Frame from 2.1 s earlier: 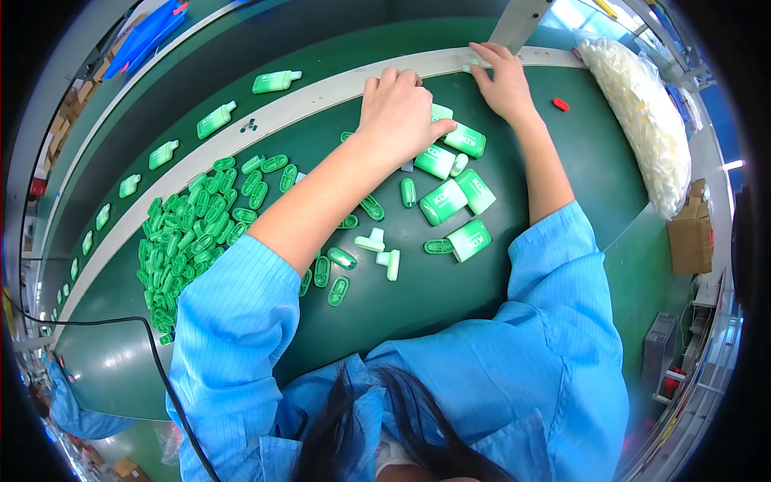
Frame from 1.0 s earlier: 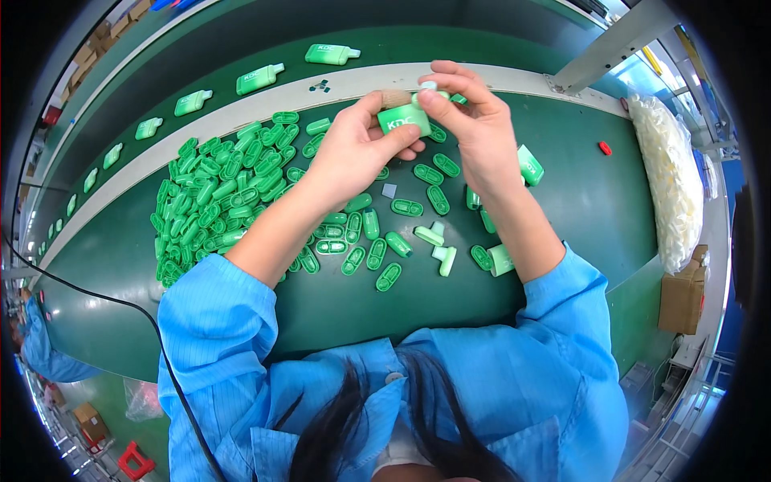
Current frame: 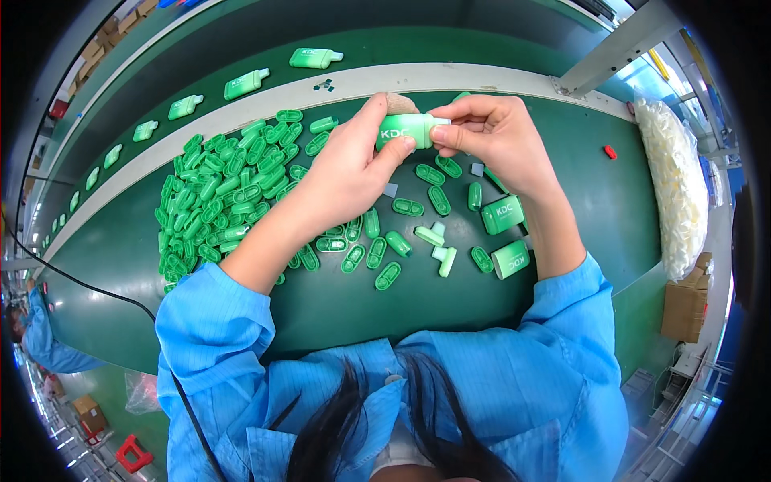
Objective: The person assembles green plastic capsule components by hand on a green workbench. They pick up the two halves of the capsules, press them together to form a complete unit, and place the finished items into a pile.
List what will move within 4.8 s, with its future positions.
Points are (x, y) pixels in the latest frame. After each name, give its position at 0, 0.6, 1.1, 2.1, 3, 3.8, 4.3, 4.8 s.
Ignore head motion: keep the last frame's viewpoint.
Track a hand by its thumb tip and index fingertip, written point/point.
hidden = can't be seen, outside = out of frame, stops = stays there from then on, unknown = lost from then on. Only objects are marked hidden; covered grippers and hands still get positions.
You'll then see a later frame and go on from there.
green KDC shell: (404, 130) (397, 135) (489, 88) (425, 126) (427, 123) (375, 54) (350, 59) (350, 59)
green KDC shell: (499, 171) (499, 171) (499, 171) (499, 171) (499, 171) (499, 171) (499, 165) (410, 131)
pale green mouthpiece top: (434, 128) (424, 131) (518, 93) (457, 123) (464, 126) (397, 61) (372, 55) (372, 55)
pale green mouthpiece top: (516, 183) (516, 183) (516, 183) (516, 183) (516, 183) (516, 183) (514, 181) (441, 121)
green oval end cap: hidden hidden (462, 100) (396, 125) (401, 120) (358, 44) (332, 61) (332, 61)
left hand: (412, 140)/(410, 115) (401, 144)/(400, 118) (435, 122)/(448, 103) (399, 133)/(400, 104) (398, 131)/(396, 100) (355, 46)/(344, 25) (496, 219)/(491, 200) (424, 142)/(422, 117)
right hand: (435, 131)/(428, 118) (419, 138)/(417, 124) (495, 90)/(493, 79) (430, 129)/(427, 112) (435, 134)/(436, 113) (521, 111)/(521, 104) (523, 184)/(525, 172) (459, 118)/(450, 92)

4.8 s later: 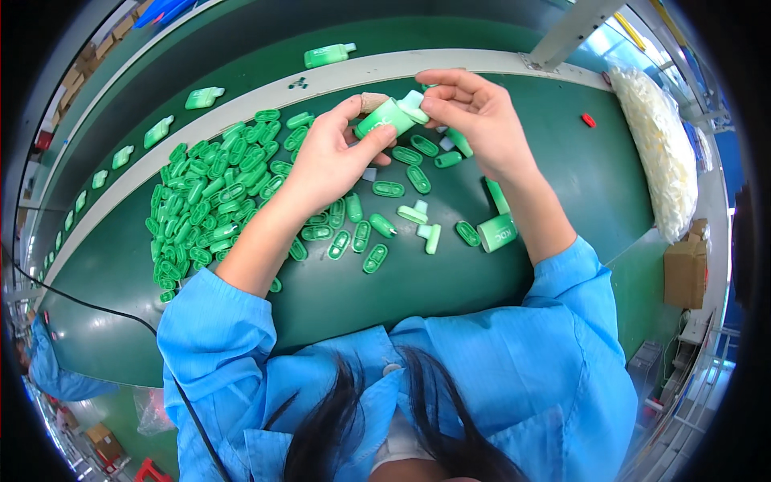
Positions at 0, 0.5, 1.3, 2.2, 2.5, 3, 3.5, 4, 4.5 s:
green KDC shell: (383, 120) (365, 124) (357, 130) (359, 63) (335, 41) (308, 51) stops
green KDC shell: (504, 137) (504, 137) (504, 137) (504, 137) (504, 139) (493, 121) (389, 112) (379, 45) (344, 51)
green KDC shell: (513, 184) (513, 184) (513, 184) (513, 184) (513, 184) (513, 184) (486, 158) (460, 136) (450, 130)
pale green mouthpiece top: (413, 107) (391, 113) (387, 121) (381, 57) (346, 38) (325, 42) stops
green oval end cap: (430, 83) (430, 83) (430, 83) (430, 83) (430, 83) (426, 83) (396, 101) (361, 44) (330, 55)
left hand: (398, 129)/(394, 105) (383, 132)/(379, 112) (388, 137)/(384, 123) (360, 74)/(355, 49) (321, 44)/(308, 15) (422, 90)/(426, 71) (384, 123)/(381, 69) (374, 48)/(365, 32) (360, 128)/(373, 113)
right hand: (430, 101)/(419, 78) (401, 117)/(391, 103) (402, 130)/(395, 122) (467, 78)/(465, 69) (512, 139)/(521, 127) (490, 132)/(496, 116) (404, 120)/(396, 88) (474, 139)/(481, 129) (458, 144)/(459, 123)

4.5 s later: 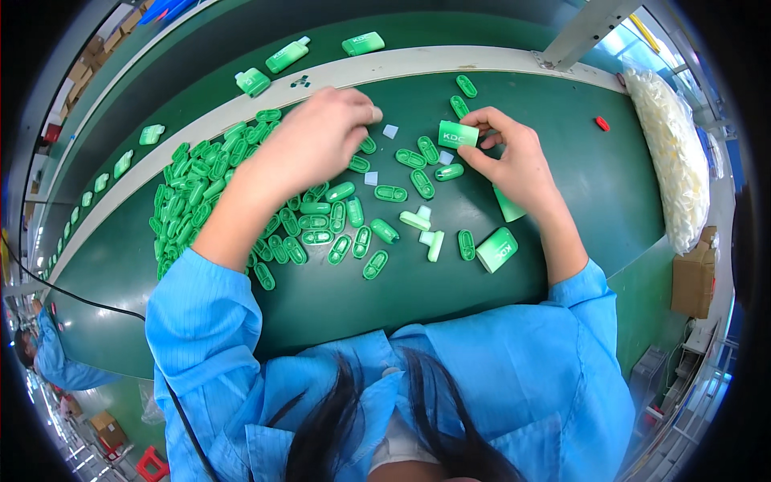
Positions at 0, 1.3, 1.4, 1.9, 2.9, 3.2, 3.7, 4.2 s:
green KDC shell: (252, 82) (226, 77) (227, 81) (161, 128) stops
green KDC shell: (458, 135) (423, 64) (424, 66) (395, 93) (390, 93) (388, 93) (355, 41) (355, 41)
green KDC shell: (508, 205) (508, 205) (508, 205) (508, 205) (508, 205) (508, 205) (508, 205) (481, 213)
green oval end cap: (366, 143) (247, 82) (232, 85) (317, 95) (364, 94) (366, 92) hidden hidden
green oval end cap: hidden hidden hidden hidden hidden hidden (367, 165) (385, 143)
left hand: (360, 133)/(373, 116) (262, 86)/(256, 73) (239, 92)/(234, 80) (322, 108)/(333, 84) (376, 109)/(373, 79) (375, 108)/(371, 79) (365, 174)/(367, 153) (388, 150)/(391, 135)
right hand: (467, 151)/(468, 127) (428, 75)/(426, 63) (428, 76)/(426, 64) (404, 100)/(397, 85) (404, 105)/(401, 84) (394, 106)/(398, 89) (436, 34)/(443, 17) (489, 224)/(478, 197)

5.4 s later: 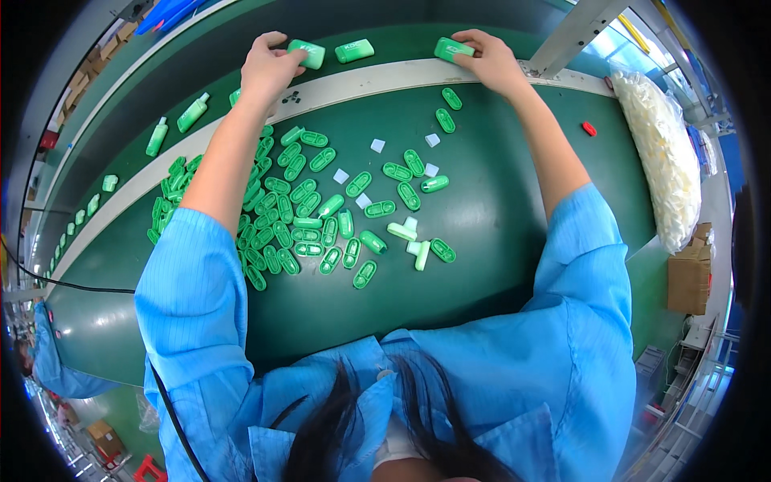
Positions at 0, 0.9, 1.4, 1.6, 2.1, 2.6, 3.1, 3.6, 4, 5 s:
green KDC shell: (306, 54) (265, 79) stops
green KDC shell: (453, 51) (381, 50) stops
pale green mouthpiece top: (402, 230) (402, 230) (402, 230) (402, 230) (414, 216) (404, 232) (439, 46) (433, 41) (427, 31) (427, 31)
pale green mouthpiece top: (420, 254) (420, 254) (420, 254) (420, 254) (409, 260) (405, 261) (434, 58) (419, 44) stops
green oval end cap: (292, 49) (252, 84) (252, 84) (252, 84) (252, 84) (252, 84) hidden hidden hidden hidden
small translucent cover: (377, 146) (377, 146) (391, 132) hidden hidden hidden hidden (332, 34) (323, 47) (323, 47)
small translucent cover: (363, 201) (363, 201) (363, 201) (363, 201) hidden hidden hidden (331, 48) (314, 58) (314, 58)
small translucent cover: (432, 140) (426, 147) (431, 150) (445, 160) hidden hidden hidden hidden hidden hidden
small translucent cover: (431, 170) hidden hidden (448, 164) (391, 243) hidden hidden hidden hidden hidden
left hand: (305, 55)/(289, 44) (337, 181)/(351, 164) (381, 136)/(393, 120) (380, 143)/(389, 128) (366, 203)/(378, 192) (363, 199)/(369, 192) (349, 51)/(351, 46) (338, 53)/(342, 25) outside (459, 311)/(474, 292)
right hand: (457, 56)/(456, 38) (434, 162)/(437, 150) (440, 147)/(438, 135) (447, 162)/(444, 149) (405, 252)/(400, 225) (412, 276)/(405, 251) (440, 67)/(445, 52) (427, 50)/(425, 40) (395, 247)/(392, 238) (375, 87)/(368, 81)

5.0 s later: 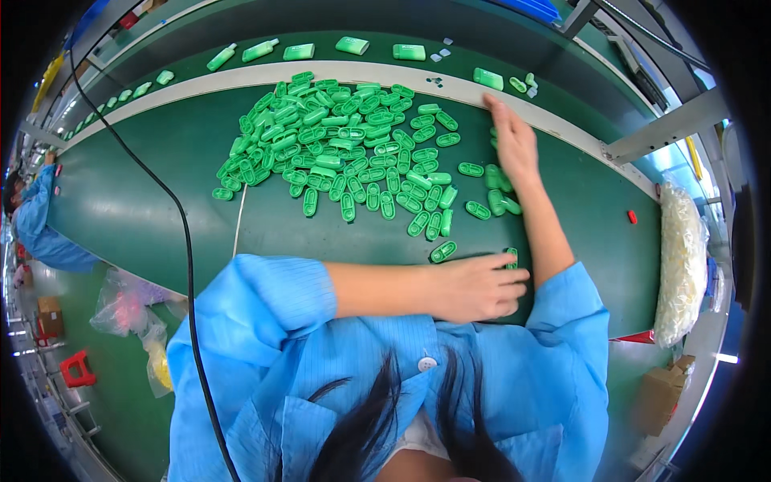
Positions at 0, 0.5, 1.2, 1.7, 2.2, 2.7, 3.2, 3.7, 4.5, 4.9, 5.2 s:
pile of green oval caps: (337, 142) (328, 148) (311, 143) (326, 134) (303, 146) (290, 146) stops
left hand: (492, 314)/(511, 301) (438, 257)/(453, 235) (446, 243)/(453, 222) (461, 267)/(469, 250) (428, 247)/(429, 232) (398, 361)/(403, 356) (246, 341)/(249, 335) (256, 334)/(260, 312) (255, 384)/(257, 360) (260, 353)/(261, 352) (286, 359)/(282, 364)
right hand: (495, 106)/(484, 98) (356, 93)/(349, 83) (269, 71)/(266, 74) (474, 90)/(454, 81) (423, 98)/(411, 82) (449, 90)/(432, 79) (438, 95)/(432, 83) (297, 276)/(277, 259) (249, 361)/(224, 360) (165, 286)/(147, 253) (132, 264)/(123, 211)

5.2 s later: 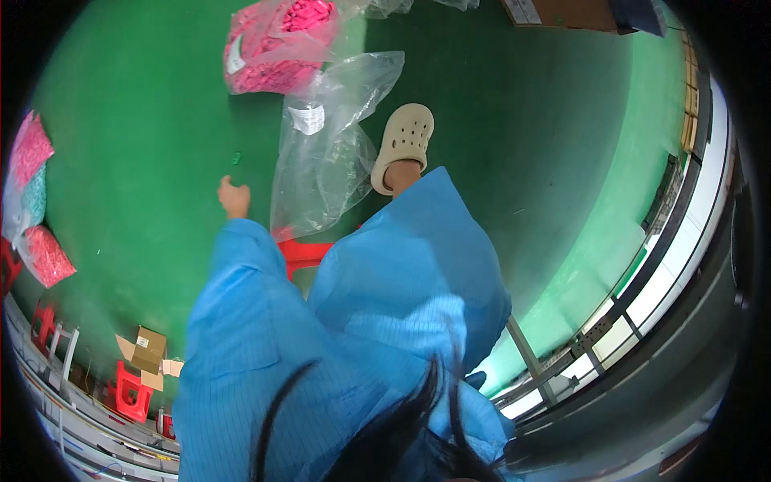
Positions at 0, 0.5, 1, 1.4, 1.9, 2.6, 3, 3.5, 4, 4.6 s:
green oval end cap: (236, 158) (234, 163) (294, 121) (541, 464) hidden hidden hidden hidden hidden hidden
small pink plastic part: hidden hidden hidden hidden hidden hidden (271, 23) hidden outside (645, 398)
left hand: (241, 186)/(228, 176) (239, 167)/(227, 158) (295, 137)/(292, 113) (532, 473)/(559, 441) outside/(351, 7) (299, 13)/(305, 2) (278, 19)/(278, 10) unknown
right hand: (591, 466)/(632, 432) (595, 462)/(632, 438) (581, 458)/(622, 442) outside/(540, 481) (607, 444)/(607, 437) (597, 452)/(597, 443) (606, 430)/(609, 428) (616, 432)/(619, 421) (535, 444)/(538, 441) (528, 427)/(530, 424)

